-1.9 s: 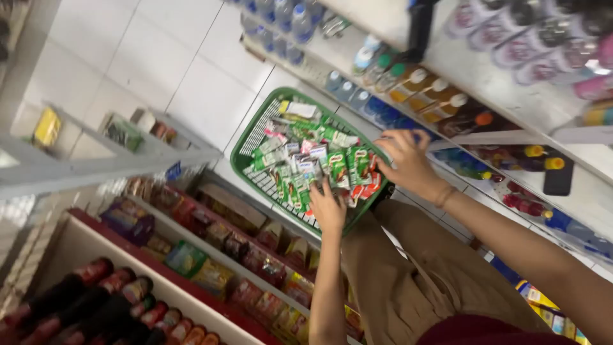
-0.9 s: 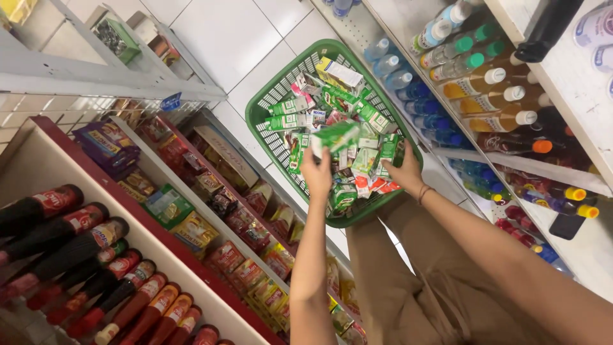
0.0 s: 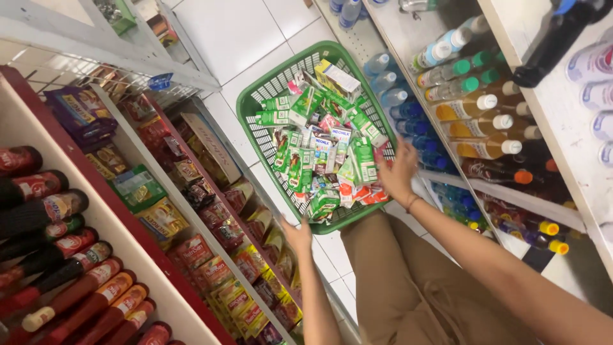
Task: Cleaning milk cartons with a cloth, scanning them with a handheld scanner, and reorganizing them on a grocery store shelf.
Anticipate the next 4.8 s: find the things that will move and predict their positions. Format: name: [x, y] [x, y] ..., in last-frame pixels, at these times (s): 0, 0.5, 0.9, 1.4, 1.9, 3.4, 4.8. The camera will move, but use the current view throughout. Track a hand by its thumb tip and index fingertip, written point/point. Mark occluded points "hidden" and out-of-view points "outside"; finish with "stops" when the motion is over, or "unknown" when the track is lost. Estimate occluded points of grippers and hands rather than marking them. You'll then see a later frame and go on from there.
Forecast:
green plastic basket: [319, 136] [312, 121] [282, 73] [273, 54] [274, 71] [296, 88] [296, 88]
green Milo carton: [364, 160] [364, 160] [364, 160] [299, 27] [308, 35] hidden hidden
left hand: [305, 215]/[279, 214] [296, 210]/[297, 205] [266, 166]/[269, 161] [260, 146]/[260, 143] [280, 131]/[258, 120] unknown
right hand: [379, 156]/[390, 138] [385, 169]/[391, 137] [359, 116]/[362, 84] [338, 62]/[345, 52] [343, 102]/[335, 96] [560, 288]/[528, 212] outside

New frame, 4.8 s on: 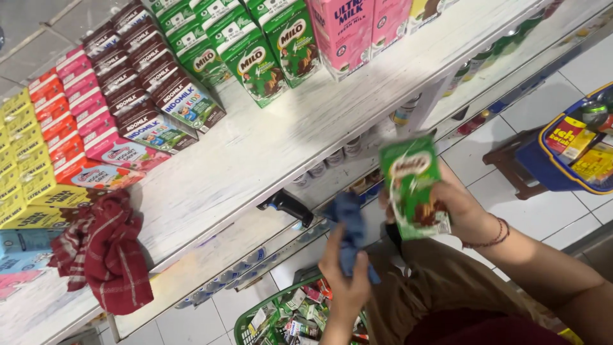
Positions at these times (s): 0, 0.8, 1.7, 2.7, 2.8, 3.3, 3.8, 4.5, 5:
green Milo carton: [415, 188] [420, 204] [381, 269] [465, 195] [470, 198] [470, 236] [469, 188] [487, 204] [491, 144]
blue cloth: [349, 230] [347, 253] [299, 287] [466, 248] [441, 258] [435, 229] [446, 264] [409, 251] [397, 79]
left hand: [368, 258]/[346, 231] [372, 280]/[357, 256] [327, 269]/[309, 266] [457, 275]/[452, 248] [441, 280]/[436, 255] [454, 254]/[437, 226] [445, 282]/[448, 267] [406, 249]/[389, 224] [415, 98]/[379, 77]
right hand: [438, 187]/[390, 166] [435, 189]/[398, 171] [380, 247]/[356, 250] [471, 178]/[440, 171] [476, 186]/[443, 169] [456, 223]/[426, 193] [489, 173]/[452, 140] [433, 217]/[443, 176] [479, 162]/[473, 134]

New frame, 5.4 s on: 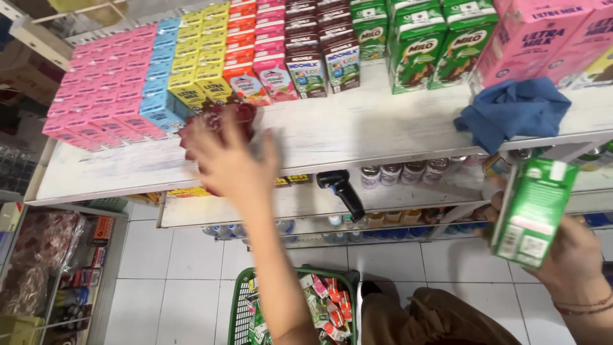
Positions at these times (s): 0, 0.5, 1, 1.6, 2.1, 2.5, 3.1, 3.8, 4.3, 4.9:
green Milo carton: [533, 213] [467, 207] [398, 200] [395, 251] [413, 235] [395, 227] [393, 241] [459, 223] [479, 226] [501, 226]
red plaid cloth: [222, 134] [388, 233] [389, 257] [376, 281] [383, 299] [379, 295] [360, 283] [238, 125] [232, 145] [232, 145]
black handheld barcode scanner: [341, 192] [341, 192] [341, 192] [341, 192] [341, 192] [341, 192] [341, 192] [341, 192] [360, 193] [350, 218]
left hand: [274, 132]/[232, 109] [391, 263]/[368, 222] [408, 283]/[386, 239] [386, 278]/[353, 246] [399, 310]/[386, 293] [380, 289]/[370, 269] [367, 272]/[337, 254] [250, 150]/[209, 121] [372, 194]/[346, 186] [363, 231]/[357, 231]
right hand: [556, 205]/[513, 183] [423, 225]/[401, 208] [414, 228]/[394, 188] [383, 281]/[380, 220] [466, 209]/[418, 196] [403, 255]/[386, 215] [398, 268]/[396, 231] [490, 208]/[449, 190] [518, 210]/[463, 194] [516, 233]/[498, 205]

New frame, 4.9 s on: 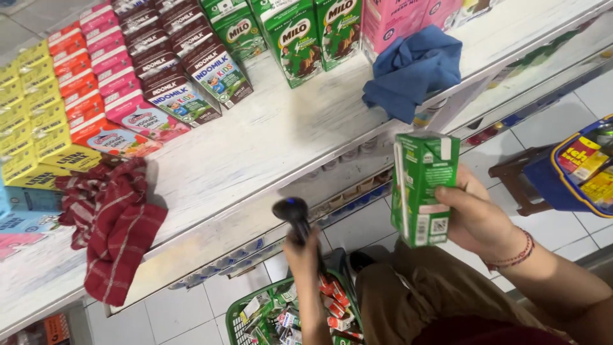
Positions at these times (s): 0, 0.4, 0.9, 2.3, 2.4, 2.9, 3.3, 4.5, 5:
green Milo carton: [424, 190] [396, 191] [384, 204] [340, 63] [337, 62] [332, 80] [323, 88] [334, 50] [320, 98]
blue cloth: [414, 71] [414, 71] [414, 71] [414, 71] [414, 71] [414, 71] [414, 71] [402, 79] [385, 224]
black handheld barcode scanner: [297, 222] [380, 312] [374, 328] [21, 249] [15, 250] [21, 264] [25, 290] stops
left hand: [315, 229]/[309, 230] [354, 313]/[351, 308] outside/[351, 313] [55, 229]/outside [46, 234]/outside [66, 253]/[32, 270] [268, 157]/[235, 125] [338, 78]/[314, 80] [434, 240]/[380, 223]
right hand: [438, 192]/[415, 169] [401, 204]/[381, 151] [385, 206]/[357, 175] [315, 87]/[359, 6] [313, 89]/[357, 4] [309, 113]/[341, 29] [323, 115]/[330, 35] [407, 92]/[392, 84] [409, 211]/[386, 183]

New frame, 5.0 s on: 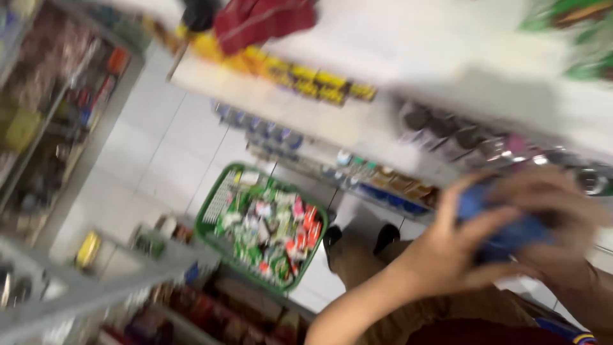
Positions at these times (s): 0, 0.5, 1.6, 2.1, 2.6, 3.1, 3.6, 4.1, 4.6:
green Milo carton: hidden [236, 204] [262, 207] [324, 216] [404, 208] [505, 213] [432, 290] [443, 243] [488, 228]
blue cloth: [500, 220] [287, 274] [215, 224] [222, 188] [325, 214] [408, 251] [457, 236] [475, 225] [446, 254]
left hand: [520, 275]/[511, 215] [270, 257]/[282, 253] [243, 222]/[225, 214] [282, 216]/[239, 172] [331, 231]/[346, 206] [404, 261]/[413, 246] [445, 240]/[453, 225] [437, 250]/[476, 218] [452, 282]/[423, 204]
right hand: [513, 236]/[520, 198] [314, 199]/[312, 191] [259, 202]/[258, 203] [318, 200]/[312, 190] [428, 195]/[420, 174] [568, 196]/[511, 169] [432, 272]/[409, 254] [461, 225]/[451, 198] [524, 246]/[543, 183]

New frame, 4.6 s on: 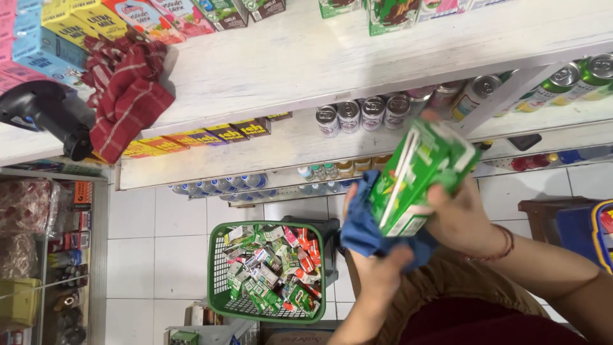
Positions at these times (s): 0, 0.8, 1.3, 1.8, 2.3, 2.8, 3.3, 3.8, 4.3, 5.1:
green Milo carton: [421, 178] [383, 223] [370, 179] [308, 190] [308, 159] [339, 180] [348, 183] [361, 159] [372, 177] [352, 176]
blue cloth: [381, 228] [344, 245] [330, 264] [266, 218] [180, 237] [18, 106] [34, 104] stops
red plaid cloth: [126, 94] [126, 94] [126, 94] [126, 94] [126, 94] [126, 94] [156, 52] [361, 217] [368, 247] [347, 255]
left hand: [410, 247]/[359, 187] [365, 243]/[341, 213] [337, 258]/[328, 235] [307, 234]/[284, 202] [209, 259]/[194, 217] [136, 105]/[54, 53] [171, 81]/[147, 30] [364, 257]/[344, 206] [361, 255]/[363, 244] [347, 262]/[332, 263]
right hand: [443, 183]/[437, 116] [380, 232]/[367, 192] [375, 169]/[355, 150] [323, 201]/[313, 171] [320, 131]/[296, 134] [356, 154]/[329, 160] [363, 160]/[339, 162] [354, 194]/[330, 148] [395, 166]/[339, 166] [376, 177]/[378, 146]

